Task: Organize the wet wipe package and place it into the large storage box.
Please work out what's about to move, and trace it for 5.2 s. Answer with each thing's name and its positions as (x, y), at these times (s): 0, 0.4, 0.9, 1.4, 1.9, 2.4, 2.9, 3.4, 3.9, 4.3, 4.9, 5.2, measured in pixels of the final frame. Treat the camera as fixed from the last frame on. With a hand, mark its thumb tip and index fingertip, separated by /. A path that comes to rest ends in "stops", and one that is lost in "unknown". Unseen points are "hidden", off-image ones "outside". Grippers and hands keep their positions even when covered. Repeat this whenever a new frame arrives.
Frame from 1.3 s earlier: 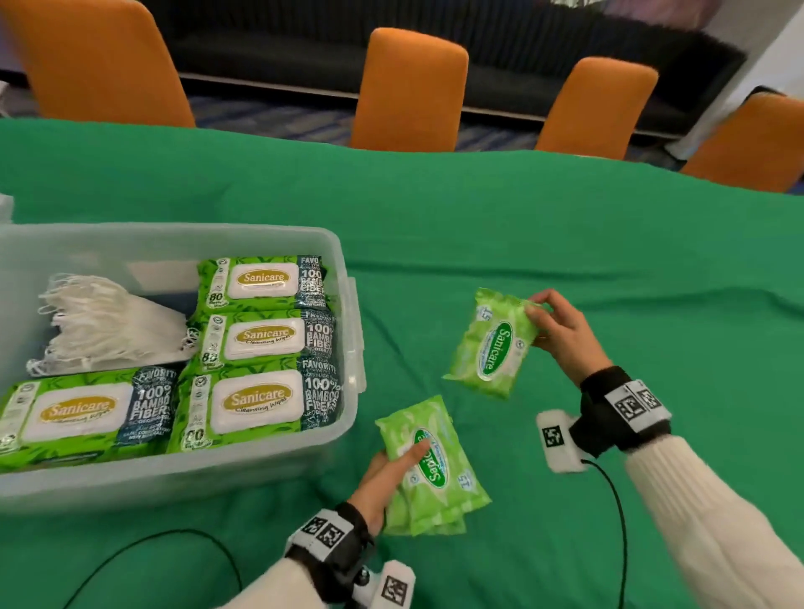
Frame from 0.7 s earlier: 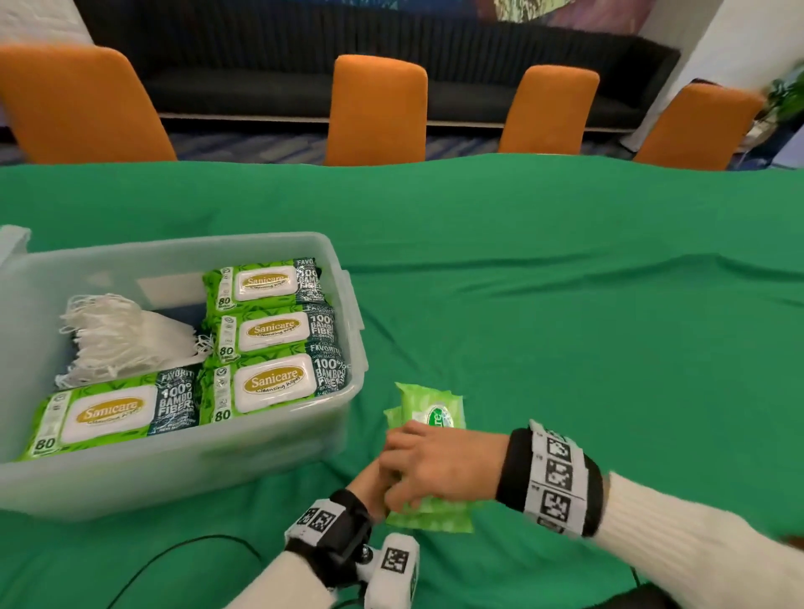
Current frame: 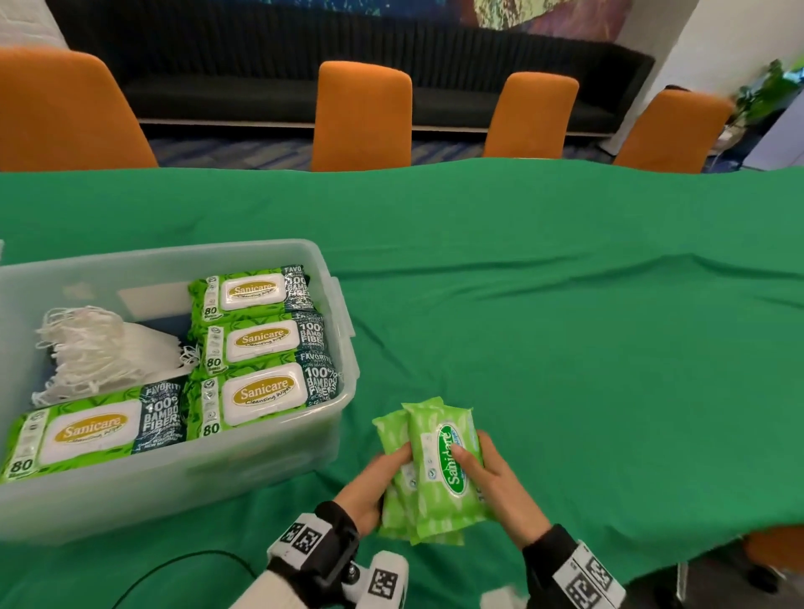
small green wet wipe pack: (447, 467) (427, 476) (413, 479) (417, 467) (418, 453) (254, 378) (74, 355) (126, 390) (129, 399) (130, 403) (120, 400) (120, 400)
stack of small green wet wipe packs: (408, 477) (419, 481) (410, 487) (416, 474) (418, 460) (254, 387) (74, 369) (127, 398) (129, 408) (128, 412) (119, 410) (119, 410)
left hand: (426, 444)/(444, 452) (411, 421)/(390, 430) (388, 413)/(388, 432) (435, 444)/(431, 442) (438, 426)/(424, 415) (291, 344)/(292, 322) (101, 330)/(121, 336) (145, 376)/(154, 387) (156, 377)/(141, 388) (111, 436)/(194, 361) outside outside
right hand: (451, 450)/(452, 430) (429, 466)/(433, 440) (412, 475)/(449, 422) (452, 407)/(418, 421) (434, 405)/(437, 390) (269, 371)/(292, 308) (74, 351)/(89, 360) (158, 365)/(162, 363) (217, 374)/(214, 346) (248, 394)/(207, 344) (164, 309)/(159, 277) (150, 364)/(130, 338)

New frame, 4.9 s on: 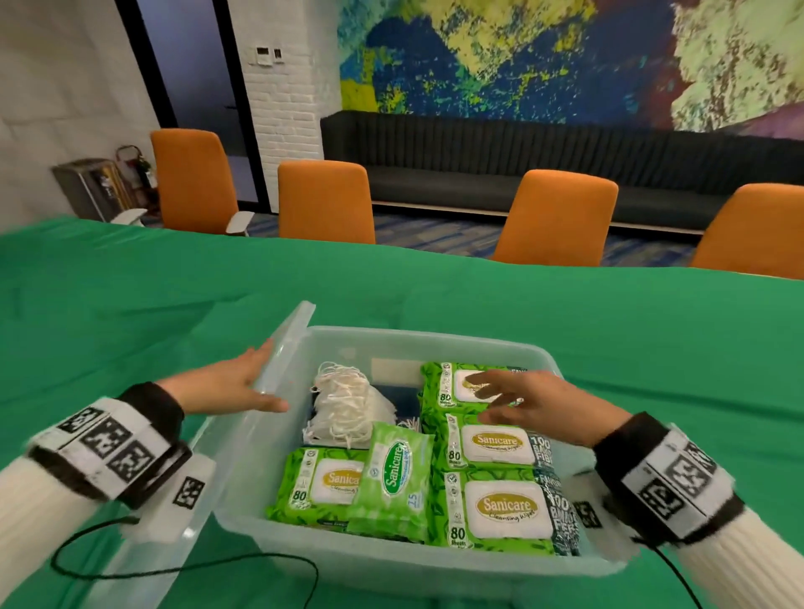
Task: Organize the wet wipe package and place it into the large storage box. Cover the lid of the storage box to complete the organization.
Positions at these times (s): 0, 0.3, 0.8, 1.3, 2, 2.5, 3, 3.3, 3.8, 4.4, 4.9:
translucent plastic box lid: (229, 433) (229, 437) (149, 454) (267, 269) (416, 337) (418, 417) (415, 433) (417, 435) (415, 433) (416, 439) (410, 433)
left hand: (288, 406)/(270, 334) (249, 478)/(210, 415) (89, 441)/(108, 402) (96, 376)/(140, 306) (164, 313)/(222, 347) (251, 424)/(252, 423) (262, 442)/(264, 445) (257, 424)/(250, 431) (248, 429)/(227, 448) (260, 442)/(259, 411) (253, 451)/(241, 408)
right hand: (475, 419)/(461, 381) (469, 475)/(451, 442) (375, 425)/(355, 406) (529, 263)/(495, 266) (684, 385)/(639, 359) (601, 462)/(616, 432) (584, 478)/(595, 449) (583, 472)/(590, 464) (588, 452)/(585, 471) (580, 486)/(586, 460) (581, 468)/(605, 443)

